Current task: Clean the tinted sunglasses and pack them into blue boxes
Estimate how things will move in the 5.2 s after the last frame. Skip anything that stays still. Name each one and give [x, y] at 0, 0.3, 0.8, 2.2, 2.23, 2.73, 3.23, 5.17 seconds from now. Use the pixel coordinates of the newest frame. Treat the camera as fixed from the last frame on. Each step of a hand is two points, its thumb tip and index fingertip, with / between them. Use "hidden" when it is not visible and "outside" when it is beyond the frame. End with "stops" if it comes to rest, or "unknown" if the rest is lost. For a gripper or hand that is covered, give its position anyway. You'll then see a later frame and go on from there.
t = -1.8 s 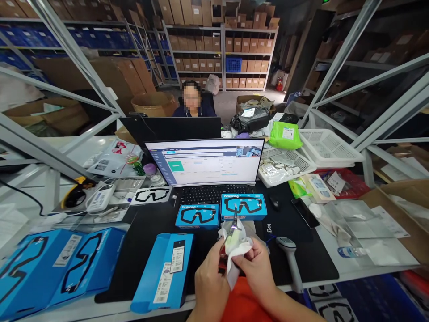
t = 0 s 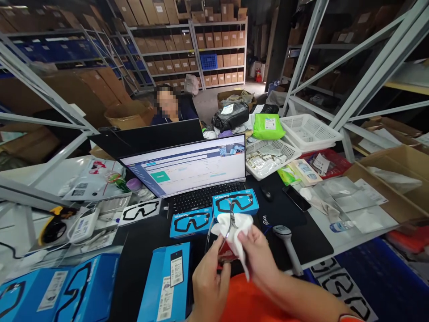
purple-tinted sunglasses: [227, 242] [228, 243] [224, 245] [224, 244] [224, 245] [222, 244] [227, 241] [239, 254]
white cleaning cloth: [235, 235] [235, 236] [232, 248] [229, 253] [227, 257] [228, 257] [241, 249] [285, 204]
left hand: [225, 260]/[222, 238] [225, 259]/[224, 238] [219, 266]/[218, 245] [218, 269]/[215, 247] [219, 268]/[215, 247] [217, 265]/[213, 244] [220, 268]/[222, 245] [227, 269]/[230, 229]
right hand: [236, 238]/[243, 242] [237, 241]/[254, 244] [232, 247]/[250, 249] [230, 249]/[250, 260] [229, 254]/[248, 265] [225, 257]/[247, 258] [236, 247]/[253, 243] [261, 243]/[254, 243]

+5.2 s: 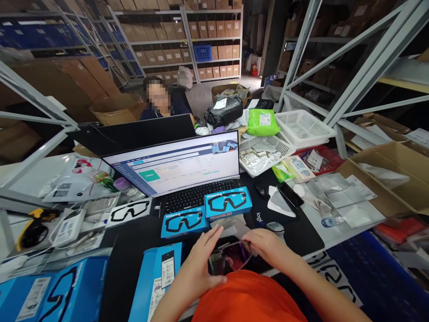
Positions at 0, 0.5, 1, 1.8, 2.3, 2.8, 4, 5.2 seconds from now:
purple-tinted sunglasses: [229, 257] [265, 216] [264, 211] [237, 220] [230, 223] [230, 220] [217, 263] [279, 226]
small translucent temple sleeve: hidden hidden [217, 242] [200, 270] [193, 258] [192, 261] [199, 277] hidden
right hand: [252, 245]/[245, 245] [284, 226]/[282, 223] [275, 224]/[275, 222] [254, 237]/[254, 234] [246, 239]/[248, 234] [248, 236]/[249, 232] [243, 246]/[238, 249] [294, 239]/[293, 236]

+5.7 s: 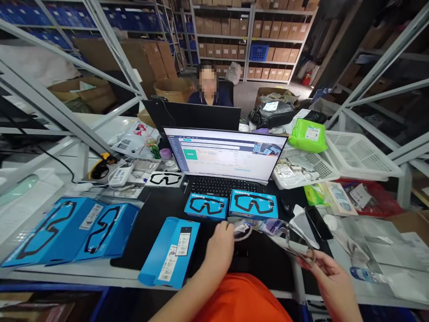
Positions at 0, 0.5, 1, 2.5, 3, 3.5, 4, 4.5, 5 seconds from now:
purple-tinted sunglasses: [280, 234] [267, 251] [254, 270] [237, 274] [236, 263] hidden hidden hidden hidden
grey drawstring pouch: [240, 231] [219, 249] [219, 250] [226, 251] [221, 247] [225, 244] [221, 257] [219, 253] [220, 253]
left hand: [232, 234]/[236, 232] [222, 263]/[227, 262] [225, 269]/[227, 274] [226, 261]/[226, 268] [224, 263]/[226, 269] [227, 266]/[231, 269] [224, 281]/[224, 287] [223, 272]/[218, 287] [225, 264]/[216, 280]

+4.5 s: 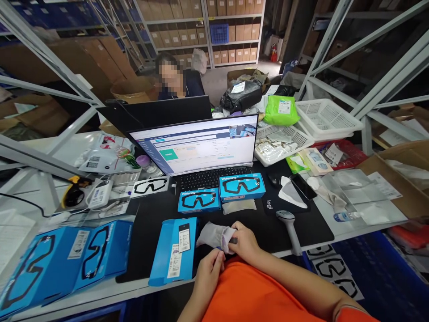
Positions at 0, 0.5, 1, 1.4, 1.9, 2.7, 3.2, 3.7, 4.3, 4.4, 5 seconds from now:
grey drawstring pouch: [216, 237] [216, 236] [227, 232] [226, 228] [227, 227] [221, 237] [227, 232] [233, 229] stops
translucent white lens sleeve: [239, 206] [239, 206] [239, 206] [239, 206] [239, 206] [239, 206] [239, 206] [239, 208] [236, 236] [236, 234] [243, 237]
left hand: [223, 252]/[222, 266] [222, 244]/[218, 261] [215, 266]/[207, 284] [213, 234]/[216, 246] [217, 228]/[221, 230] [214, 260]/[221, 251] [220, 254]/[221, 237] [228, 240]/[230, 237] [236, 239]/[239, 223] [231, 237]/[236, 224] [227, 237]/[236, 227]

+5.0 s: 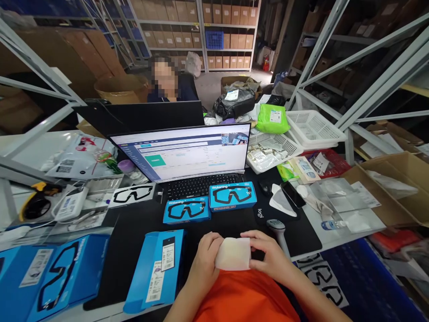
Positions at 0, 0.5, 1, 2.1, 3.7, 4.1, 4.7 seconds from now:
white cleaning cloth: [282, 200] [282, 200] [282, 200] [282, 200] hidden [279, 199] [257, 254]
yellow spare lens: [233, 253] [231, 254] [233, 247] [253, 231] [233, 236] [230, 234] [229, 233]
translucent white lens sleeve: [233, 254] [232, 256] [232, 249] [214, 221] [210, 228] stops
left hand: [216, 255]/[226, 243] [220, 259]/[227, 242] [208, 235]/[210, 236] [224, 245]/[219, 219] [230, 252]/[228, 242] [226, 251]/[225, 242] [229, 255]/[225, 244]
right hand: [247, 263]/[237, 246] [238, 267]/[235, 244] [250, 258]/[246, 236] [269, 241]/[267, 223] unknown

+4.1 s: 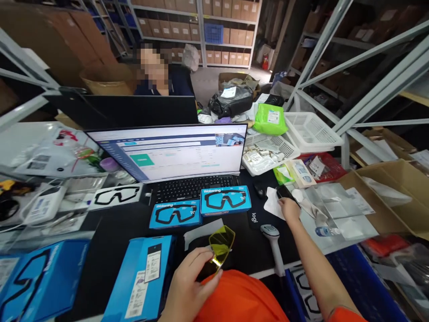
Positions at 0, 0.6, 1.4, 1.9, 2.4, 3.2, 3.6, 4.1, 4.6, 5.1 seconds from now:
white cleaning cloth: [273, 203] [247, 268] [219, 262] [211, 261] [206, 258] [205, 314] [217, 305] [203, 265] [216, 265] [202, 260]
yellow spare lens: [221, 246] [219, 248] [217, 244] [208, 241] [204, 237] [199, 320] [201, 303] [194, 235] [193, 242] [191, 237]
left hand: [215, 267]/[214, 256] [218, 275]/[214, 263] [216, 277]/[220, 272] [210, 270]/[210, 265] [205, 265]/[205, 260] outside/[206, 321] [191, 317]/[198, 311] [190, 252]/[191, 244] [200, 258]/[191, 240] [201, 265]/[194, 243]
right hand: [282, 191]/[283, 188] [262, 239]/[258, 242] [217, 249]/[239, 253] [207, 260]/[228, 262] [203, 255]/[223, 263] [204, 315]/[220, 289] [222, 302]/[243, 270] [205, 256]/[224, 263] [222, 240]/[228, 245] [205, 260]/[215, 263]

